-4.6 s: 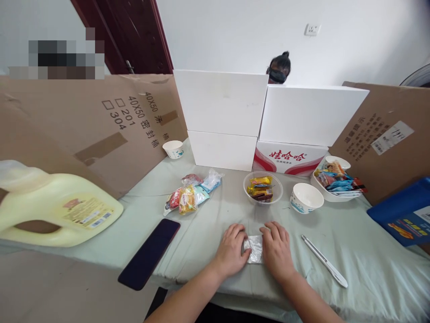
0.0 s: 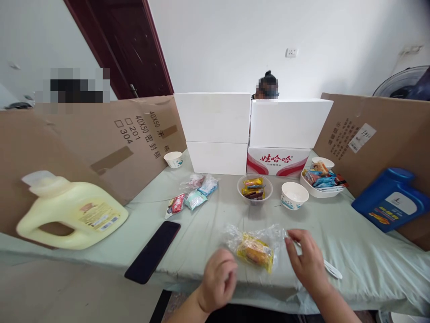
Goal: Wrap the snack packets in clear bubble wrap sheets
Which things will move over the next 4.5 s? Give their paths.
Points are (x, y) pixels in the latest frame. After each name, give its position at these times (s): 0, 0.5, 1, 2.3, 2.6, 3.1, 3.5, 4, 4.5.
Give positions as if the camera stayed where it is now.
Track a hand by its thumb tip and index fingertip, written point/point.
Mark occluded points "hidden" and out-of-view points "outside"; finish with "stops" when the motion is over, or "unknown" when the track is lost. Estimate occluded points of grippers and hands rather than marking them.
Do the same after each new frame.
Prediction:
clear plastic wrap sheet: (255, 246) (257, 239) (251, 244) (260, 248) (253, 252) (258, 255) (259, 251) (255, 250) (256, 247)
yellow snack packet: (256, 251) (256, 252) (251, 249) (254, 184) stops
left hand: (233, 265)/(237, 265) (228, 254)/(236, 258) (236, 257)/(242, 243) (222, 263)/(238, 250) (222, 260)/(227, 261) (228, 253)/(232, 250) (230, 243)/(235, 233) (221, 237)/(224, 227) (251, 249)/(255, 243)
right hand: (285, 240)/(284, 233) (278, 274)/(271, 276) (261, 262)/(254, 241) (265, 191)/(258, 188) (276, 310)/(254, 263) (284, 273)/(282, 250) (290, 251)/(290, 249) (287, 240)/(286, 243) (283, 238)/(285, 242)

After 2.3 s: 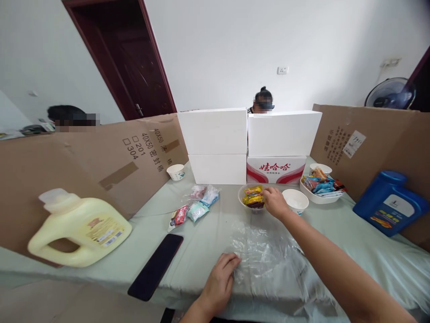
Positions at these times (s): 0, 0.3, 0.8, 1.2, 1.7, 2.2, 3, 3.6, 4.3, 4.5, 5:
left hand: (226, 277)/(242, 262) (225, 273)/(231, 274) (232, 266)/(235, 261) (233, 255)/(238, 244) (224, 250)/(227, 239) (255, 260)/(258, 254) (227, 268)/(227, 241) (228, 272)/(232, 279) (234, 244)/(234, 245) (241, 246)/(243, 238) (250, 264)/(248, 242)
right hand: (265, 199)/(258, 197) outside/(258, 274) (290, 285)/(286, 260) (294, 260)/(295, 258) (291, 249)/(290, 252) (286, 248)/(289, 252) (291, 289)/(289, 253) (307, 284)/(301, 285) (297, 250)/(300, 251) (283, 255)/(283, 245) (283, 293)/(287, 256)

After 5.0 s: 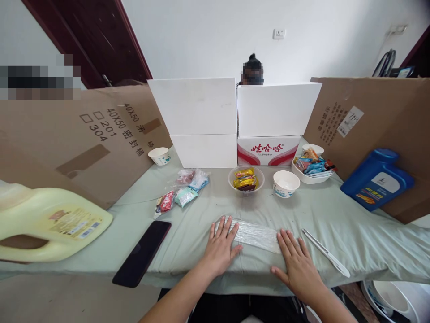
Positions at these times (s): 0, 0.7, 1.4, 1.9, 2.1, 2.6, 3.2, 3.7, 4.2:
clear plastic wrap sheet: (257, 236) (256, 242) (248, 237) (258, 242) (256, 240) (257, 240) (250, 239) (251, 239) (248, 232)
left hand: (240, 244)/(238, 224) (256, 282)/(269, 275) (249, 263)/(258, 257) (251, 248)/(250, 249) (251, 247)/(252, 247) (255, 253)/(259, 245) (240, 243)/(250, 227) (248, 242)/(250, 243) (246, 245)/(249, 241)
right hand: (271, 267)/(276, 234) (271, 244)/(267, 236) (250, 224)/(248, 224) (267, 216)/(271, 214) (266, 248)/(263, 232) (265, 266)/(255, 267) (254, 229)/(254, 233) (251, 227)/(254, 227) (253, 242)/(247, 240)

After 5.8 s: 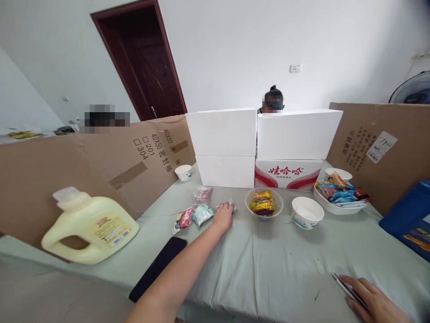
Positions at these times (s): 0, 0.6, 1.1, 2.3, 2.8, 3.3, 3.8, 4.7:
white utility knife: (354, 295) (349, 290) (347, 287) stops
blue snack packet: (227, 207) (264, 264) (260, 265) (262, 268) (265, 268) (254, 268) (256, 270) (279, 200)
clear plastic wrap sheet: (230, 205) (265, 268) (255, 263) (253, 278) (261, 269) (259, 277) (257, 277) (258, 262)
left hand: (231, 213)/(235, 208) (262, 274)/(256, 245) (238, 254)/(238, 250) (246, 313)/(249, 319) (255, 271)/(257, 246) (244, 294)/(237, 300) (242, 269)/(249, 251) (246, 273)/(252, 263)
right hand: (347, 296)/(338, 280) (282, 273)/(270, 266) (309, 272)/(303, 266) (275, 306)/(266, 303) (279, 289)/(275, 271) (256, 281)/(250, 254) (263, 294)/(259, 256) (273, 190)/(277, 187)

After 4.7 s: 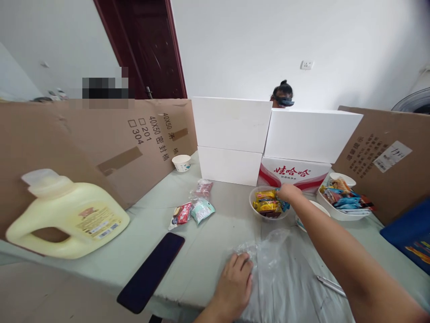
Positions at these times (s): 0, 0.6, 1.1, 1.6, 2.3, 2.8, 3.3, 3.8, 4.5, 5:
clear plastic wrap sheet: (265, 267) (251, 254) (262, 261) (266, 269) (261, 280) (264, 287) (263, 281) (264, 280) (256, 267) (259, 270)
left hand: (247, 276)/(253, 266) (244, 275)/(252, 259) (258, 290)/(266, 267) (265, 282)/(266, 273) (257, 275)/(255, 240) (249, 264)/(251, 246) (232, 303)/(236, 282) (221, 303)/(222, 299) (224, 244)/(223, 225) (227, 245)/(226, 226)
right hand: (277, 190)/(281, 188) (281, 188)/(283, 188) outside/(266, 300) (284, 288)/(279, 292) (272, 273)/(271, 248) (273, 274)/(272, 248) outside/(297, 314) outside (291, 265)/(288, 251) (292, 264)/(288, 253)

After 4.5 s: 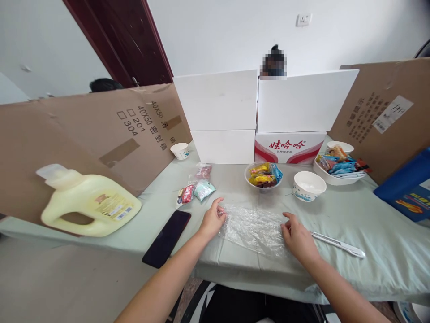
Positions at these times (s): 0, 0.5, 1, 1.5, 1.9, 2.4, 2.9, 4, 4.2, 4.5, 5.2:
clear plastic wrap sheet: (254, 230) (257, 232) (257, 232) (256, 230) (262, 234) (257, 232) (257, 237) (259, 228) stops
left hand: (225, 215)/(223, 200) (228, 215)/(226, 200) (227, 214)/(229, 212) (228, 207)/(230, 201) (256, 245)/(261, 222) (246, 240)/(247, 216) (224, 260)/(231, 245) (228, 213)/(228, 215) (229, 213)/(228, 214) (229, 212)/(228, 211) (232, 220)/(233, 210)
right hand: (285, 225)/(283, 215) (286, 225)/(284, 217) (289, 225)/(286, 218) (286, 222)/(286, 217) (296, 222)/(295, 218) (265, 243)/(266, 220) (294, 272)/(285, 266) (293, 226)/(292, 230) (293, 226)/(292, 229) (291, 223)/(292, 222) (274, 257)/(279, 230)

